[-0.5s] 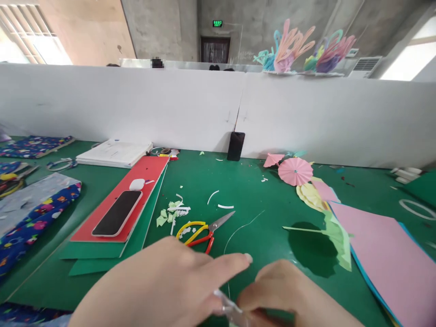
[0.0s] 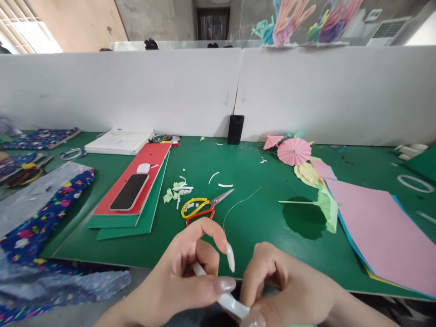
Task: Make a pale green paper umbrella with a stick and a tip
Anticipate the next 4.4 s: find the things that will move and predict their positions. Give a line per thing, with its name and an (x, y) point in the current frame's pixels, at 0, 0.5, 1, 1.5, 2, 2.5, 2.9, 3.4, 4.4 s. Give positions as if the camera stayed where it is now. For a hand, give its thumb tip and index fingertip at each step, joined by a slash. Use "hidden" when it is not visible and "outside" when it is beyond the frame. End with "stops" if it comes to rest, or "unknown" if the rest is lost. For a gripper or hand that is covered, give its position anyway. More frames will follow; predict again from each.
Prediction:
pale green paper strip with white tape: (235, 307) outside outside (267, 288) (252, 273) (260, 272) (250, 257) (242, 287) (250, 261)
thin white tape roll: (200, 271) (142, 238) (177, 192) stops
left hand: (230, 282)/(221, 252) (122, 225)/(113, 221) (186, 194)/(188, 189) (264, 278)/(256, 296) (251, 260)/(239, 281) (252, 266)/(246, 292) (258, 280)/(257, 299) (250, 319)/outside (206, 208)/(200, 207)
right hand: outside (289, 325)/outside outside (262, 255)/(261, 261) (254, 302)/(260, 313) (261, 270)/(268, 289) (250, 266)/(252, 270) (281, 233)/(280, 244) (244, 268)/(250, 278)

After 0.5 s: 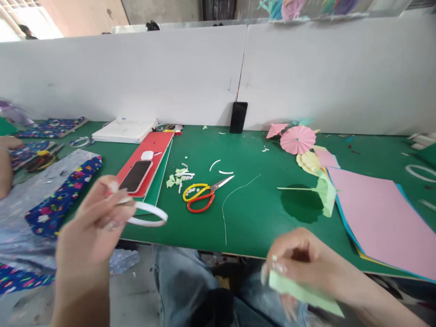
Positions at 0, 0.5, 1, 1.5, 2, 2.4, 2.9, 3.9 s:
pale green paper strip with white tape: (303, 292) (283, 278) (255, 255) (243, 245) (251, 244) (243, 233) (233, 256) (243, 237)
thin white tape roll: (144, 214) (178, 179) stops
left hand: (124, 195)/(117, 193) (186, 179)/(188, 174) (252, 247)/(245, 262) (243, 234)/(231, 251) (244, 238)/(237, 261) (249, 252)/(247, 268) (239, 279)/(239, 306) (205, 194)/(200, 193)
right hand: (269, 279)/(263, 296) (295, 279)/(287, 279) (252, 227)/(251, 234) (243, 266)/(249, 277) (251, 242)/(258, 259) (242, 239)/(244, 244) (272, 211)/(271, 221) (237, 241)/(242, 251)

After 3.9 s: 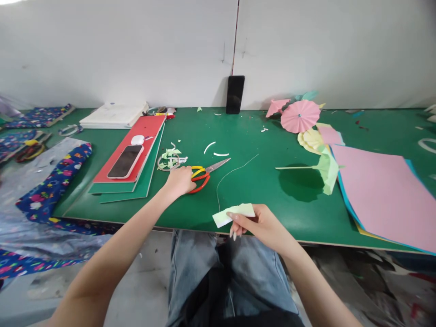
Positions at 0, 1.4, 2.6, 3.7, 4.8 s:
pale green paper strip with white tape: (233, 214) (238, 149) (213, 163) (237, 129) (245, 127)
scissors with red and yellow handles: (206, 171) (176, 120) (204, 130) (191, 129) (218, 141)
left hand: (199, 175)/(193, 175) (197, 125)/(193, 131) (214, 129)/(218, 134) (203, 133)/(202, 131) (231, 143)/(230, 139)
right hand: (227, 219)/(233, 228) (236, 149)/(236, 149) (212, 165)/(209, 164) (234, 127)/(233, 131) (240, 138)/(236, 139)

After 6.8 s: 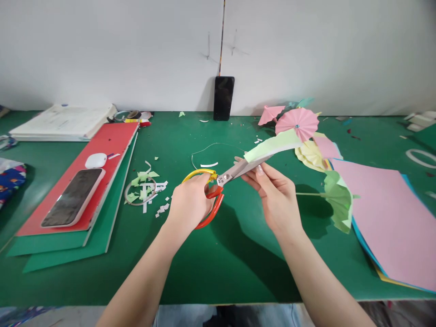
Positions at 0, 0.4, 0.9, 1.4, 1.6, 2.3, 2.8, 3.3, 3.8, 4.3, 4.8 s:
pale green paper strip with white tape: (272, 147) (273, 148) (270, 147) (269, 147) (269, 147) (271, 149) (266, 152) (265, 151) (261, 155) (254, 160) (253, 161)
left hand: (212, 189)/(211, 191) (214, 187)/(206, 195) (206, 188)/(203, 193) (201, 193)/(200, 194) (202, 193)/(201, 194) (210, 191)/(204, 194) (208, 192)/(203, 196) (213, 194)/(206, 197) (217, 193)/(209, 197) (212, 194)/(206, 196) (211, 194)/(205, 196)
right hand: (256, 168)/(248, 156) (256, 168)/(248, 157) (255, 169)/(246, 159) (254, 170)/(245, 159) (255, 169)/(245, 160) (274, 161)/(269, 150) (268, 162)/(263, 156) (268, 163)/(262, 158) (262, 166)/(255, 157) (259, 171)/(250, 166) (269, 166)/(264, 157)

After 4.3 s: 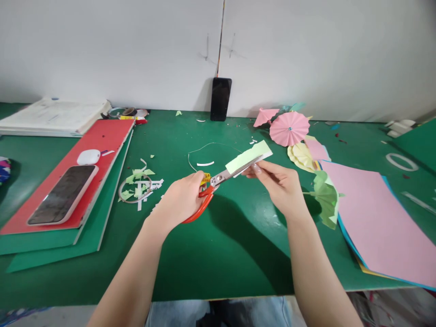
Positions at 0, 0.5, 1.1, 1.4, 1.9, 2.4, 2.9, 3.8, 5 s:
pale green paper strip with white tape: (249, 158) (248, 159) (250, 160) (247, 165) (238, 163) (237, 166) (232, 182) (279, 209) (252, 222)
scissors with red and yellow handles: (213, 182) (213, 181) (216, 183) (216, 183) (213, 182) (212, 184) (184, 191) (248, 227) (217, 168)
pale green paper offcut: hidden hidden hidden hidden hidden hidden (215, 212) (215, 212) (173, 219)
left hand: (207, 191)/(202, 193) (207, 191)/(201, 193) (211, 192)/(205, 195) (208, 193)/(205, 193) (209, 191)/(205, 193) (212, 190)/(205, 197) (191, 199)/(179, 213) (250, 248)/(241, 238) (196, 229)/(200, 205)
right hand: (253, 169)/(245, 164) (263, 164)/(258, 155) (264, 164)/(255, 160) (257, 167)/(250, 159) (253, 169)/(245, 161) (251, 169)/(243, 164) (242, 177)/(229, 177) (292, 216)/(281, 209) (267, 227)/(253, 218)

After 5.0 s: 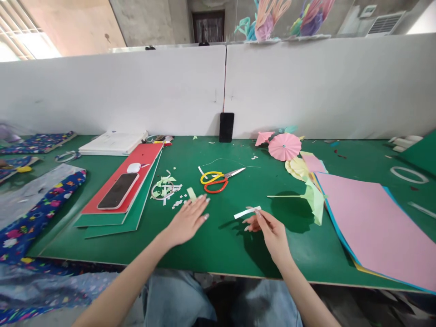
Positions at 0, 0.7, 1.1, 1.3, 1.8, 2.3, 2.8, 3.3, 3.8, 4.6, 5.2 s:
pale green paper strip with white tape: (247, 212) (237, 176) (230, 178) (230, 179) (231, 179) (232, 181) (230, 180) (218, 186) (223, 188) (223, 190) (225, 195)
pale green paper offcut: (191, 193) (179, 171) stops
short white paper scrap: (201, 171) (201, 171) (201, 171) (201, 171) (201, 171) (178, 171) stops
curved white paper scrap: hidden hidden (186, 170) (188, 173) (193, 181) hidden hidden hidden hidden hidden hidden
left hand: (206, 218)/(210, 202) (214, 173)/(210, 170) (182, 169)/(176, 165) (195, 176)/(202, 165) (188, 172)/(183, 165) (186, 178)/(177, 171) (194, 184)/(190, 172) (198, 173)/(204, 179) (215, 191)/(212, 201) (220, 190)/(219, 193) (221, 196)/(220, 202)
right hand: (257, 213)/(249, 211) (242, 173)/(238, 176) (237, 174)/(234, 181) (237, 175)/(234, 182) (237, 176)/(234, 182) (238, 176)/(235, 182) (237, 176)/(234, 182) (226, 180)/(221, 187) (228, 182)/(224, 188) (225, 189)/(223, 198) (226, 194)/(226, 201)

